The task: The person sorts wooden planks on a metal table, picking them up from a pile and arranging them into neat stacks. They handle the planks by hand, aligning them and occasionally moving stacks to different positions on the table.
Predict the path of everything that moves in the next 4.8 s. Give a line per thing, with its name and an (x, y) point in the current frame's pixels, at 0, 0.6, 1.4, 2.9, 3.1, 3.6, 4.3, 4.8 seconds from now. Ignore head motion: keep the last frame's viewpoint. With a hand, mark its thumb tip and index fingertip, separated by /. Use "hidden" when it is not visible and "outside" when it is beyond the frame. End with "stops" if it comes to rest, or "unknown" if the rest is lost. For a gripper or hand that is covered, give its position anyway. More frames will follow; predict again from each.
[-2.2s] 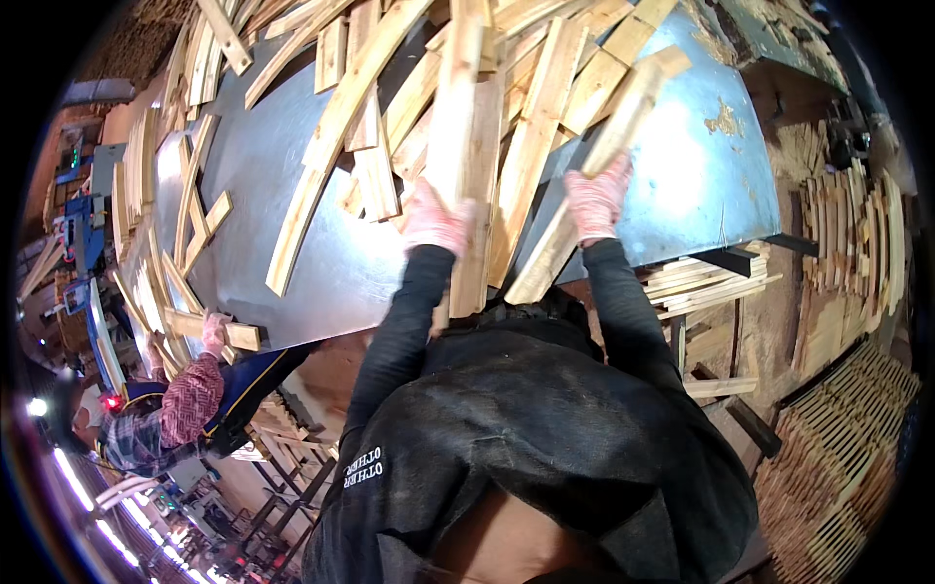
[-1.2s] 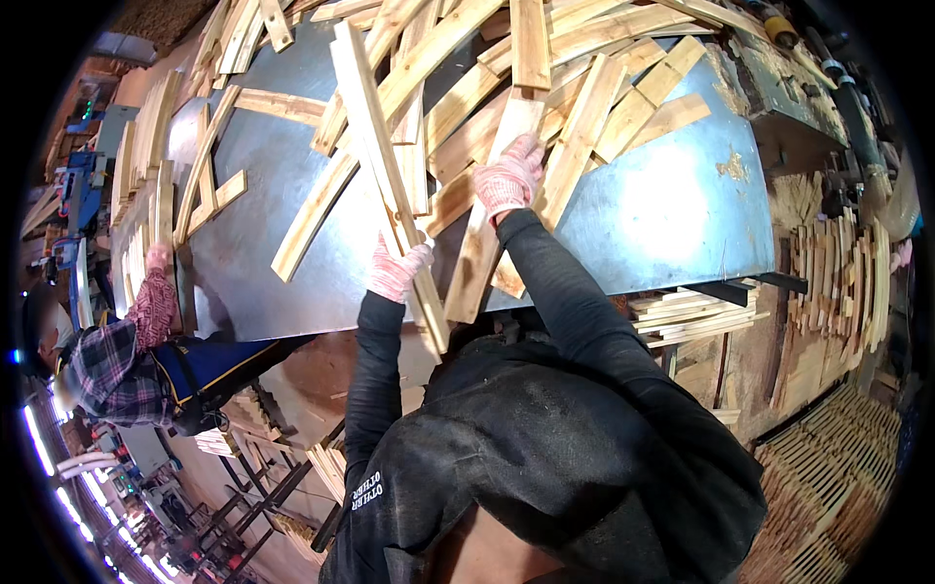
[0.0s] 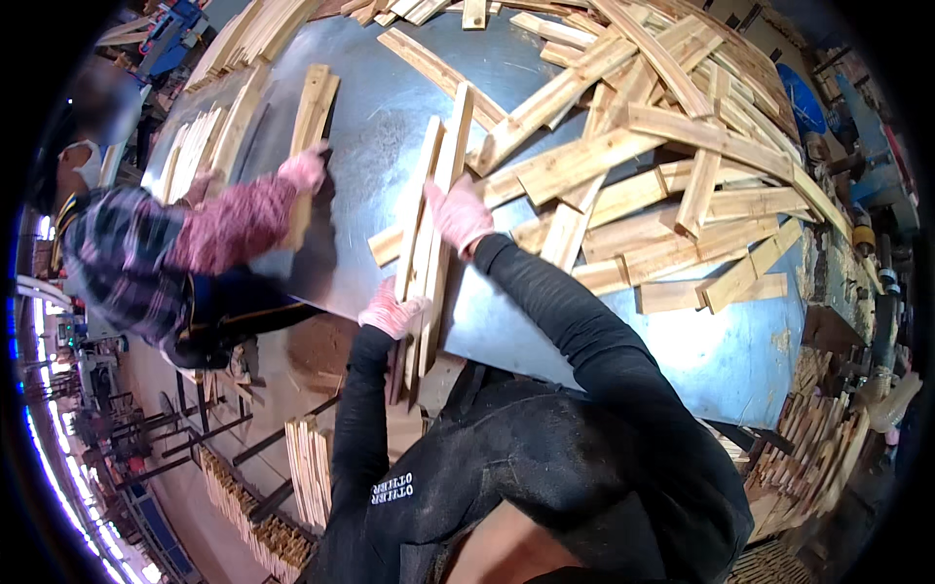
bundle of wooden planks: (425, 241) (361, 227) (366, 205) (380, 230) (364, 238) (370, 246) (363, 259) (337, 213)
wooden plank: (552, 99) (444, 159) (371, 190) hidden hidden hidden hidden hidden
curved wooden plank: hidden hidden hidden (555, 123) (516, 147) (387, 240) hidden hidden
left hand: (422, 301)/(406, 274) (383, 264)/(351, 251) (389, 229)/(335, 211) (400, 292)/(352, 261) (388, 289)/(347, 262) (363, 279)/(327, 273) (350, 305)/(344, 288) (335, 278)/(315, 263)
right hand: (431, 183)/(457, 188) (440, 209)/(468, 186) (393, 281)/(402, 248) (576, 135)/(567, 94) (528, 153)/(533, 136) (366, 249)/(404, 229) (442, 221)/(461, 216) (453, 218)/(471, 209)

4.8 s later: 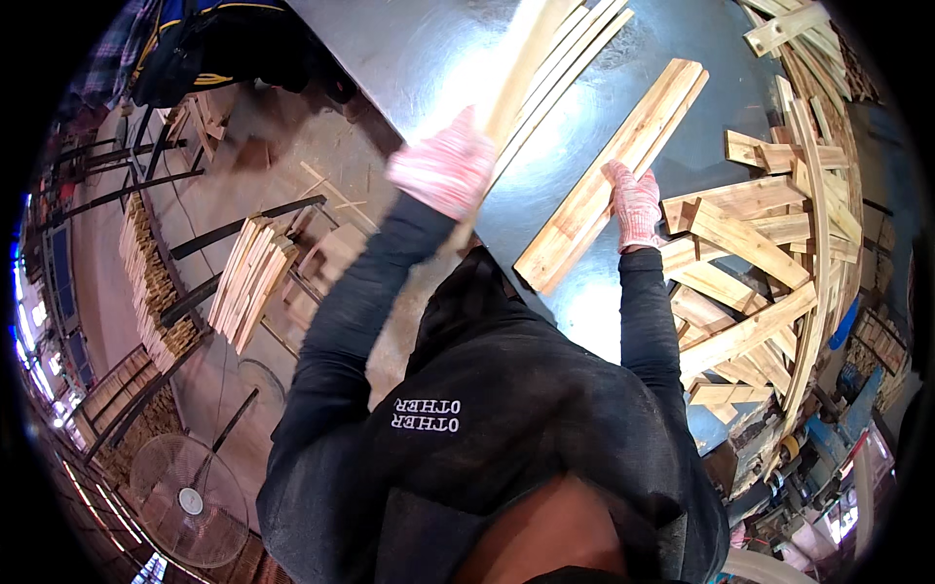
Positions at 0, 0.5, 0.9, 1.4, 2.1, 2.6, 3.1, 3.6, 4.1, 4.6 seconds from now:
bundle of wooden planks: (552, 80) (523, 104) (511, 109) (534, 108) (534, 108) (534, 108) (534, 108) (554, 89) (555, 93) (548, 53)
small bunch of wooden planks: (614, 172) (602, 166) (610, 151) (633, 156) (633, 169) (633, 169) (615, 157) (606, 149) (629, 159) hidden
knotty wooden plank: hidden hidden (475, 96) (465, 70) (421, 65) (408, 51) outside outside stops
reddish wooden plank: hidden hidden hidden (583, 144) (658, 198) (451, 37) hidden hidden hidden hidden
left hand: (484, 143)/(467, 102) (461, 157)/(412, 124) (431, 146)/(427, 148) (437, 114)/(452, 98) (425, 79)/(437, 79) outside (393, 8)/outside (534, 172)/(522, 91) (535, 176)/(527, 93) (511, 121)/(484, 44)
right hand: (611, 165)/(624, 167) (583, 160)/(663, 149) (496, 139)/(528, 135) (580, 167)/(579, 168) (652, 233)/(660, 218) (434, 77)/(465, 72) (561, 206)/(625, 215) (542, 201)/(615, 217) (573, 198)/(624, 201) (548, 101)/(568, 92)

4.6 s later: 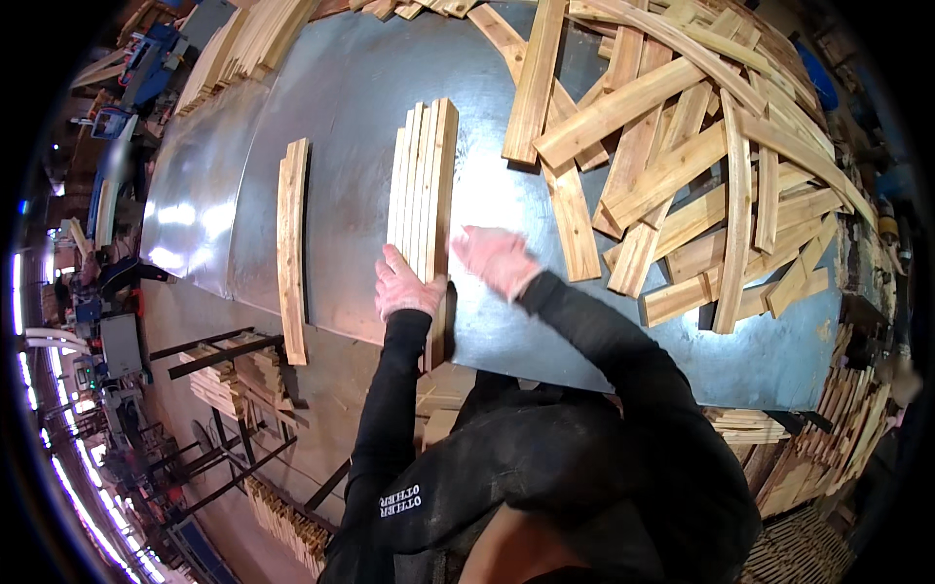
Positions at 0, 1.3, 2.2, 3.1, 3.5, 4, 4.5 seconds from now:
bundle of wooden planks: (421, 212) (391, 216) (383, 240) stops
wooden plank: hidden (552, 154) (458, 208) hidden hidden hidden hidden
wide wooden plank: hidden hidden hidden (673, 260) (595, 225) (525, 218) (506, 216)
wooden plank: hidden hidden hidden (577, 90) (577, 90) (577, 90) (533, 128)
wooden plank: hidden hidden hidden (718, 198) (682, 180) (686, 184) hidden
left hand: (446, 277)/(382, 246) (406, 286)/(359, 246) (465, 230)/(450, 232) (496, 258)/(460, 228) (613, 262)/(607, 250) (544, 245)/(520, 238) (500, 223)/(502, 228)
right hand: (447, 249)/(457, 224) (535, 168)/(564, 124) (517, 207)/(538, 180) (684, 308)/(683, 260) (632, 233)/(630, 198) (534, 305)/(556, 271) (534, 223)/(555, 171)

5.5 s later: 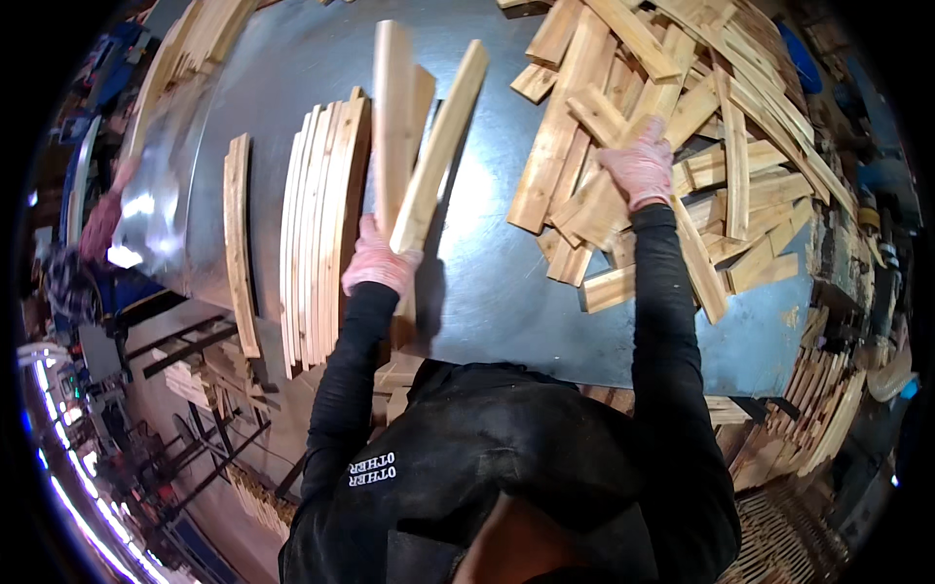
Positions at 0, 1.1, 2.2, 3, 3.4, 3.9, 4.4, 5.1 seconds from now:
bundle of wooden planks: (324, 226) (324, 226) (274, 208) (182, 235) stops
wide wooden plank: (394, 182) (380, 249) hidden hidden hidden hidden hidden hidden
wooden plank: (438, 146) (414, 191) hidden hidden hidden hidden hidden hidden
wooden plank: (643, 139) (455, 162) hidden hidden hidden hidden hidden hidden
bundle of wooden planks: hidden hidden hidden (492, 149) (489, 168) (447, 182) (440, 200) (401, 212)
curved wooden plank: hidden hidden hidden outside (543, 57) (460, 168) hidden hidden
wooden plank: hidden hidden hidden hidden (536, 114) (537, 110) (450, 207) hidden
left hand: (416, 255)/(369, 220) (441, 290)/(431, 276) (282, 210)/(325, 193) (489, 245)/(473, 211) (487, 217)/(501, 222) (469, 246)/(463, 237) (470, 252)/(467, 243) (439, 251)/(446, 247)
right hand: (607, 153)/(667, 123) (454, 195)/(450, 180) (364, 207)/(378, 177) (533, 57)/(522, 11) (576, 128)/(594, 109) (502, 126)/(550, 88) (550, 163)/(606, 134) (512, 104)/(555, 71)

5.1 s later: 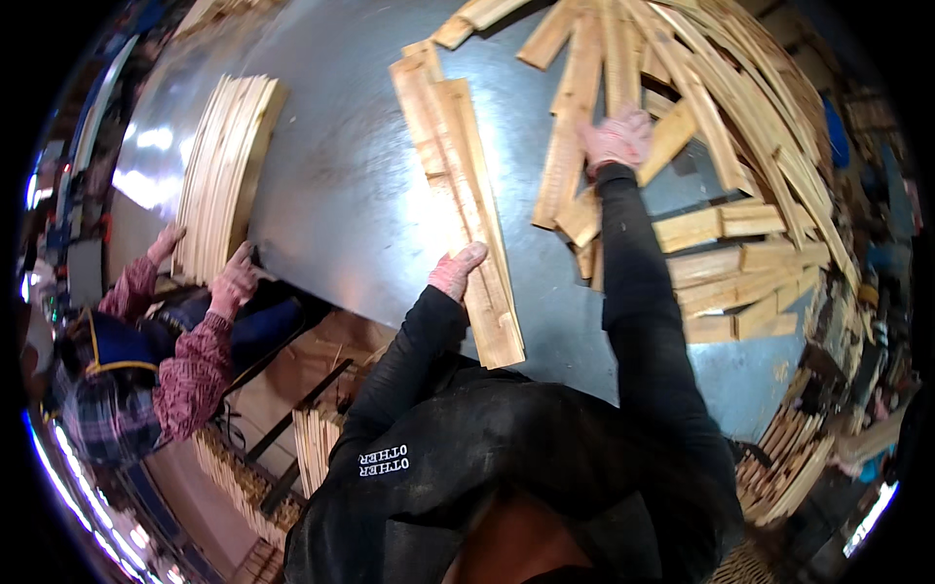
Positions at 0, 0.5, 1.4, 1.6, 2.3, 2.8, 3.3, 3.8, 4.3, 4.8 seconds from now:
bundle of wooden planks: (460, 204) (467, 237) (346, 207) (351, 196) (355, 229) (290, 166) stops
wooden plank: (621, 95) (439, 178) (373, 225) (358, 188) hidden hidden hidden hidden hidden hidden
orange-toned wooden plank: hidden hidden hidden hidden (338, 236) (363, 198) (267, 245) (354, 204) (382, 184) (372, 228)
left hand: (478, 248)/(482, 245) (433, 246)/(460, 245) (355, 265)/(303, 255) (371, 270)/(310, 255) (340, 300)/(298, 266) (426, 283)/(379, 246) (350, 335)/(304, 304) (340, 345)/(339, 335) (354, 324)/(318, 298) (351, 262)/(336, 253)
right hand: (574, 120)/(621, 99) (463, 246)/(494, 192) (378, 287)/(403, 253) (381, 281)/(390, 270) (334, 251)/(363, 212) (415, 185)/(424, 174) (347, 239)/(359, 220) (362, 196)/(369, 201) (393, 191)/(401, 177) (521, 125)/(545, 89)

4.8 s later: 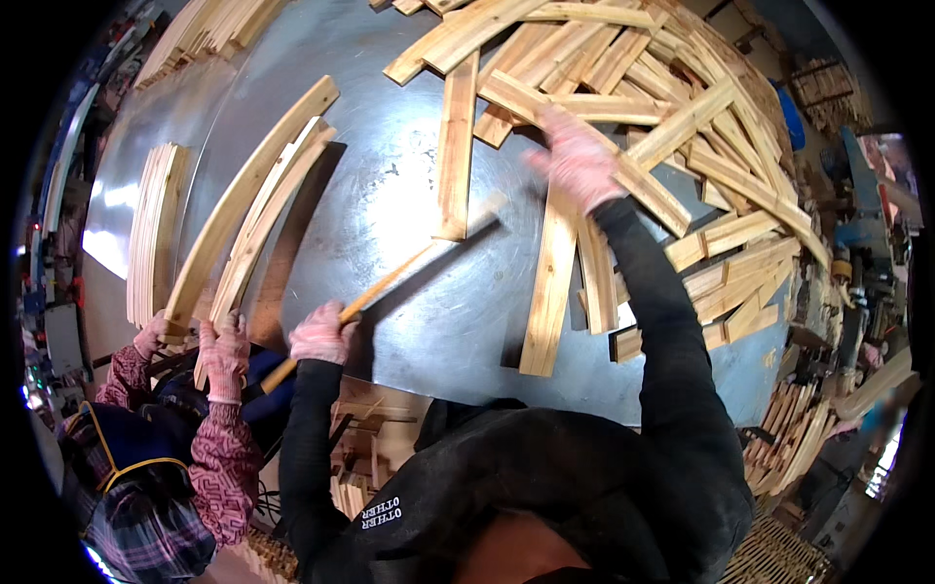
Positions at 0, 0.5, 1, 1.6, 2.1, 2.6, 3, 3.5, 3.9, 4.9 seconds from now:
orange-toned wooden plank: (377, 289) (261, 229) (261, 229) (261, 229) (261, 229) hidden hidden hidden hidden hidden
bundle of wooden planks: (456, 143) (456, 143) (462, 229) (485, 268) (485, 249) (490, 236) (382, 291) (374, 272) (417, 280) (373, 264)
reddish wooden plank: (584, 146) (578, 207) (599, 275) (514, 234) hidden hidden hidden hidden hidden hidden
wooden plank: (552, 277) (552, 277) (552, 277) (552, 277) (532, 272) (514, 249) hidden hidden hidden hidden
wooden plank: hidden hidden hidden hidden (633, 124) (591, 112) (619, 174) (473, 299) (449, 281) hidden
wooden plank: hidden (665, 133) (665, 133) (665, 133) (665, 133) (665, 133) (672, 154) (510, 228) (476, 233) hidden
left hand: (354, 325)/(337, 316) (441, 232)/(394, 193) (470, 317)/(474, 286) (493, 354)/(464, 322) (484, 351)/(450, 327) (502, 367)/(442, 338) (393, 428)/(333, 403) (406, 376)/(366, 353) (465, 356)/(419, 328) (399, 360)/(331, 334)
right hand: (521, 171)/(538, 132) (557, 205)/(593, 170) (587, 252)/(572, 222) (495, 260)/(523, 233) (496, 286)/(538, 256) (561, 118)/(568, 72) (615, 189)/(601, 158) (471, 323)/(432, 326) (476, 280)/(493, 232) (450, 305)/(437, 271)

